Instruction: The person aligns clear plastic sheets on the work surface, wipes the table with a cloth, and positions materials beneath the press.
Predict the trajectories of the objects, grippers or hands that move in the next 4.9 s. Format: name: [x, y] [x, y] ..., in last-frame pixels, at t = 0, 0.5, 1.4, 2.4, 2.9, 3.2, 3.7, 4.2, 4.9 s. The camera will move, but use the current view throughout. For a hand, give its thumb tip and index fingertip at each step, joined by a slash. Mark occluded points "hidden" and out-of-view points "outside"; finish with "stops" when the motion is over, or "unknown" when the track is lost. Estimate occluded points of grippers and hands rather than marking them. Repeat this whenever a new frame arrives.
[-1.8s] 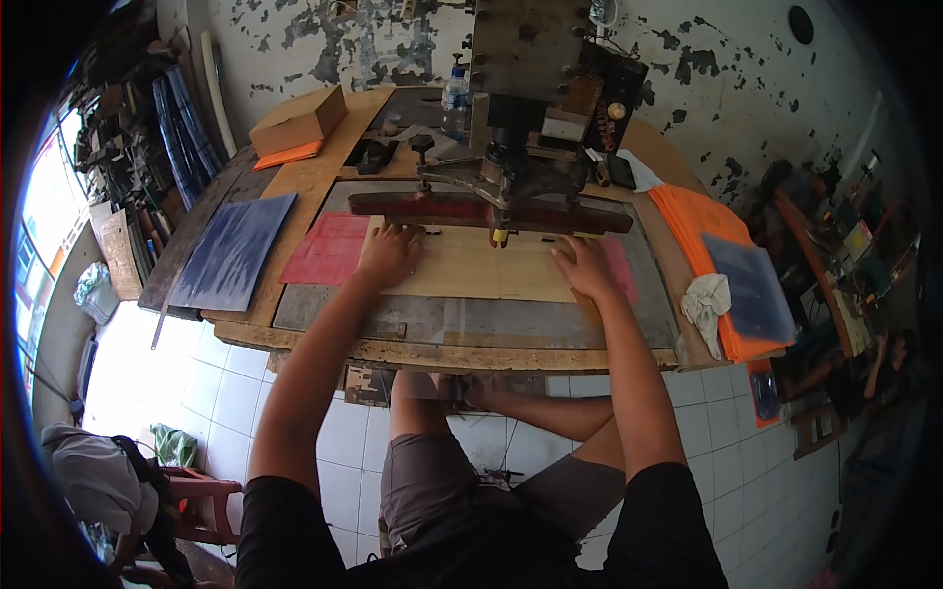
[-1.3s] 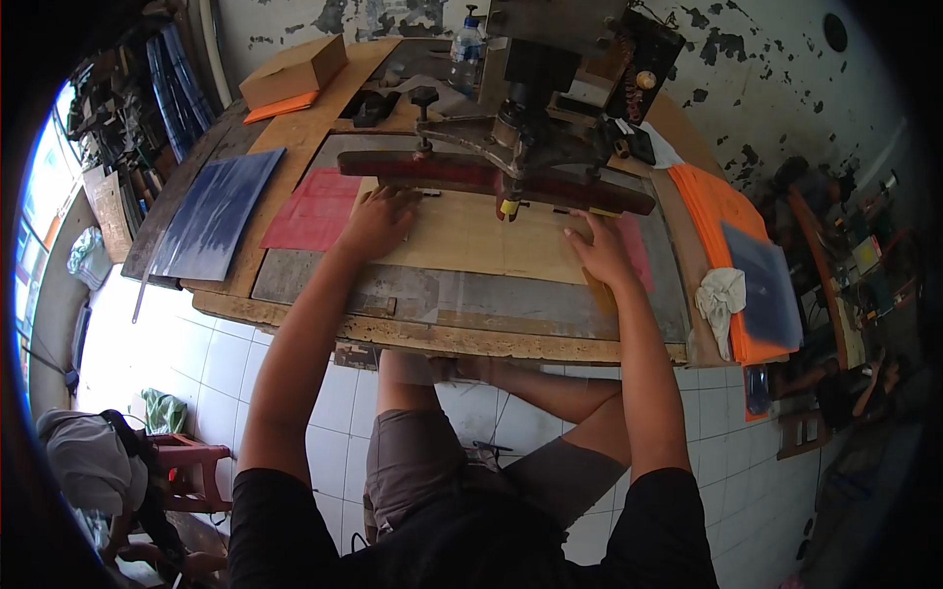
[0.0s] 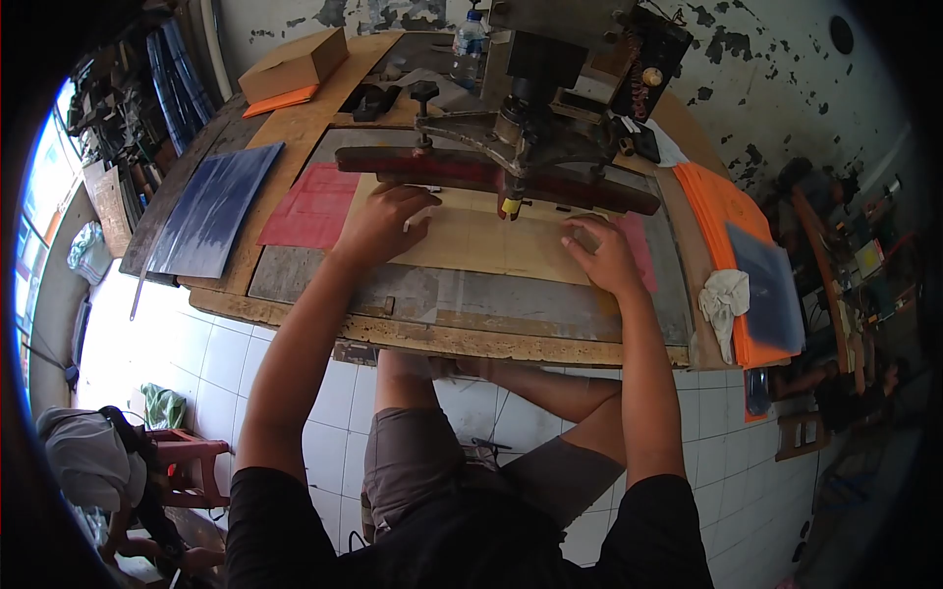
left hand: [423, 220]/[431, 200] [440, 243]/[451, 226] [432, 226]/[434, 213] [423, 243]/[438, 227] [425, 242]/[438, 224] [427, 241]/[438, 224] [426, 238]/[437, 221] [427, 237]/[437, 224] [426, 241]/[434, 230]
right hand: [566, 240]/[566, 224] [561, 243]/[556, 232] [589, 243]/[580, 232] [564, 248]/[563, 237] [566, 245]/[567, 236] [567, 246]/[568, 240] [571, 242]/[573, 239] [572, 242]/[574, 240] [569, 253]/[571, 244]

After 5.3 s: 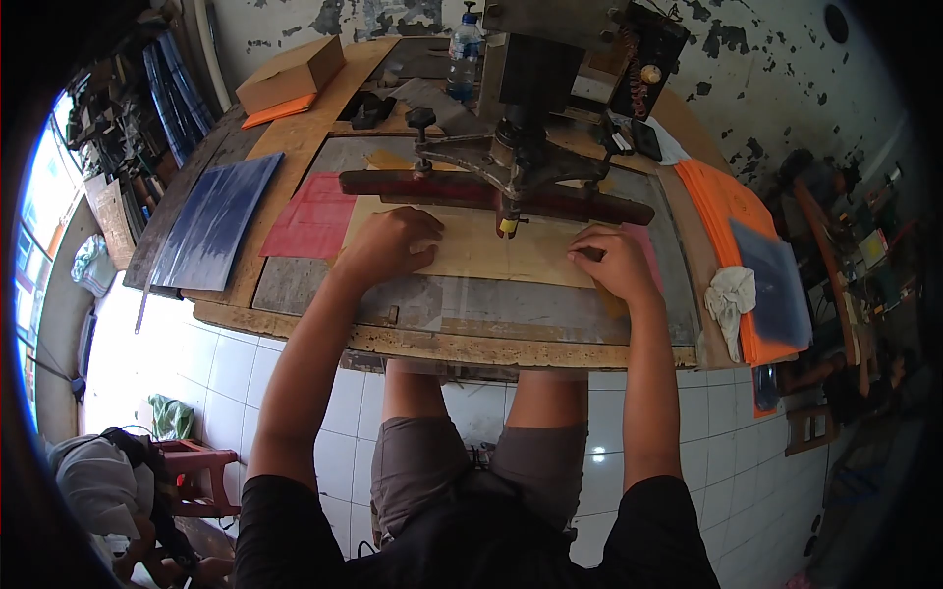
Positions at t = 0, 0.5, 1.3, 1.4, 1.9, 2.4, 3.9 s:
left hand: [428, 252]/[437, 239] [428, 251]/[437, 239] [425, 266]/[433, 249] [410, 287]/[421, 269] [412, 306]/[414, 267] stops
right hand: [572, 257]/[573, 250] [573, 256]/[573, 250] [578, 268]/[575, 258] [586, 287]/[583, 272] [587, 306]/[588, 276] stops

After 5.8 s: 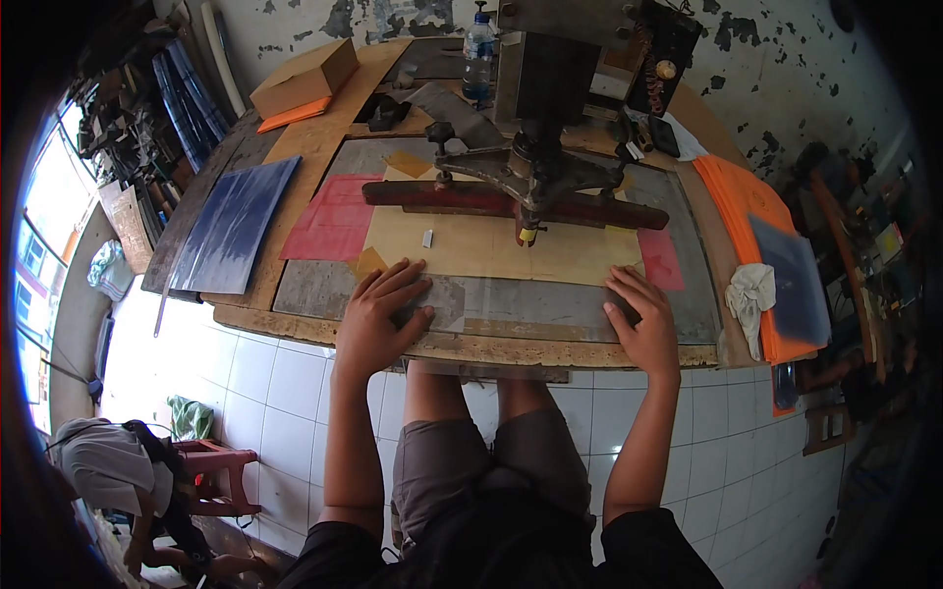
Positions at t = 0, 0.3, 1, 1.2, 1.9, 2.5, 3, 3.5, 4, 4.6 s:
clear plastic sheet: [511, 296] [512, 296] [512, 296] [513, 297] [506, 299] [508, 320] [508, 377] [481, 374] [488, 398] [506, 392]
white cloth: [750, 296] [750, 296] [750, 296] [750, 296] [750, 296] [750, 296] [750, 296] [749, 289] [738, 281] [580, 297]

